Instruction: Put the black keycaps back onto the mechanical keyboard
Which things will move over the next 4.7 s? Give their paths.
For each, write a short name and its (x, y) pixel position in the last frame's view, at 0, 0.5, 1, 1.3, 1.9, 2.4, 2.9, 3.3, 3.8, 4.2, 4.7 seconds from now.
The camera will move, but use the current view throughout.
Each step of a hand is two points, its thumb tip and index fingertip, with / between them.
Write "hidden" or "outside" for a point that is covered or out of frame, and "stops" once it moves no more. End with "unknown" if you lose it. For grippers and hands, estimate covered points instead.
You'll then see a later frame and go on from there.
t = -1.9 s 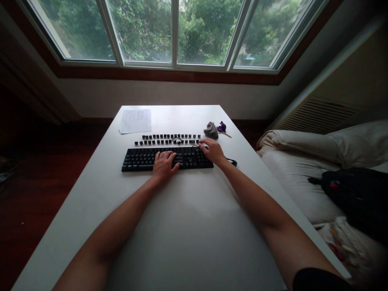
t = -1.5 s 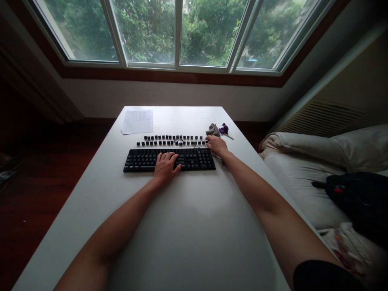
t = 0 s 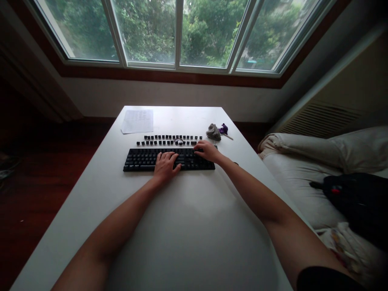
black keycap: (203, 142) (203, 142) (203, 142) (203, 142) (203, 142) (203, 142) (202, 143) (202, 143) (200, 141) (193, 146) (193, 148)
right hand: (195, 153)/(194, 151) (194, 153)/(193, 152) (197, 139)/(197, 145) (192, 138)/(200, 143) (190, 141)/(196, 146) (204, 140)/(203, 139) (204, 144)/(203, 141) (204, 144)/(203, 141) (201, 141)/(201, 140) (195, 149)/(194, 147) (195, 151)/(193, 149)

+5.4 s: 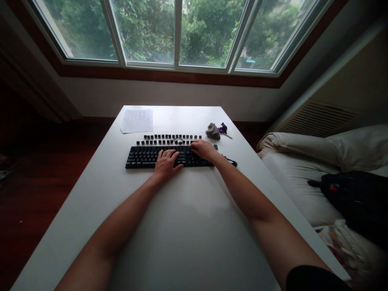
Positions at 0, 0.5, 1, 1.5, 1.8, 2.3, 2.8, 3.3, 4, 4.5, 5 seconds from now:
black keycap: (198, 142) (198, 142) (198, 142) (198, 142) (198, 142) (198, 142) (195, 140) (186, 148) (185, 147) (185, 147) hidden
right hand: (193, 150)/(191, 149) (196, 132)/(195, 140) (187, 139)/(191, 146) (186, 140)/(189, 147) (197, 138)/(198, 140) (199, 143)/(198, 141) (196, 141)/(195, 139) (188, 148)/(186, 148) (186, 148)/(186, 148) (187, 147)/(186, 147) (185, 143)/(187, 145)

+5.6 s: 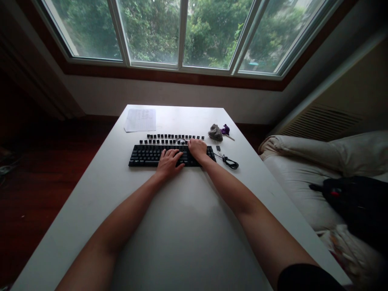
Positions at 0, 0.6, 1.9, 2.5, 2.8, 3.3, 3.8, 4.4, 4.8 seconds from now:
black keycap: (197, 142) (197, 142) (194, 142) (193, 139) (184, 144) (182, 148) (181, 148) hidden hidden
left hand: (183, 164)/(184, 154) (183, 163)/(183, 153) (182, 164)/(183, 153) (182, 163)/(183, 153) (182, 164)/(183, 153) (181, 164)/(182, 155) (181, 164)/(182, 155) (179, 162)/(175, 150) (156, 146)/(157, 141)
right hand: (189, 141)/(191, 144) (199, 136)/(200, 138) (194, 143)/(194, 141) (194, 139)/(194, 138) (186, 146)/(184, 144) (183, 148)/(180, 148) (182, 149)/(180, 148) (177, 160)/(177, 149) (175, 163)/(175, 150)

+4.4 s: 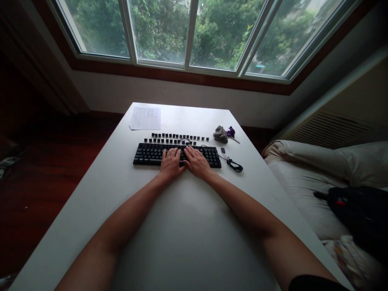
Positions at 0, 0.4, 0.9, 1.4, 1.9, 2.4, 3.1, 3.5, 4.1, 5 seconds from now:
black keycap: (198, 144) (198, 143) (199, 143) (199, 142) (196, 141) (190, 142) (187, 144) (184, 145) hidden hidden
left hand: (186, 163)/(182, 150) (164, 145)/(165, 140) (146, 146)/(145, 144) (157, 155)/(155, 146) (157, 159)/(154, 146) (157, 159)/(153, 146) unknown
right hand: (184, 161)/(184, 150) (182, 163)/(182, 151) (188, 160)/(187, 154) (198, 142)/(198, 140) (196, 143)/(195, 142) (190, 143)/(190, 141) (187, 147)/(186, 145) (185, 146)/(185, 146) (183, 151)/(182, 144) (187, 145)/(186, 142)

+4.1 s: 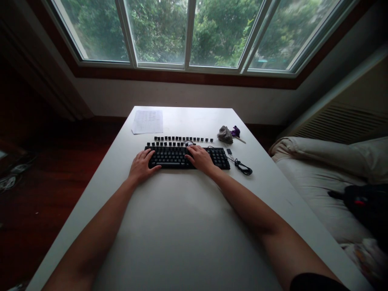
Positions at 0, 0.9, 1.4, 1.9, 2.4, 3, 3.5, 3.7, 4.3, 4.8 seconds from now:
black keycap: hidden hidden (195, 145) (195, 142) (187, 148) (186, 149) hidden hidden hidden hidden
right hand: (186, 156)/(185, 148) (190, 149)/(189, 147) (196, 146)/(195, 143) (196, 142)/(196, 142) (188, 152)/(187, 150) (187, 153)/(186, 152) (182, 157)/(182, 149) (181, 164)/(180, 152) (184, 162)/(183, 152) (194, 144)/(190, 145)

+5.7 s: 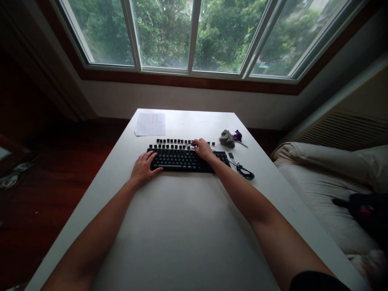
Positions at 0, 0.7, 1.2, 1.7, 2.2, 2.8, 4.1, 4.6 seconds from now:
black keycap: (192, 145) (184, 150) (184, 151) hidden hidden hidden hidden hidden
black keycap: hidden hidden hidden hidden (195, 148) (195, 148) (188, 148) (182, 151)
right hand: (196, 147)/(191, 145) (186, 155)/(183, 152) (185, 154)/(184, 154) (184, 159)/(183, 150) (178, 172)/(178, 158) (179, 174)/(178, 159) (188, 148)/(188, 152) (182, 157)/(180, 156)

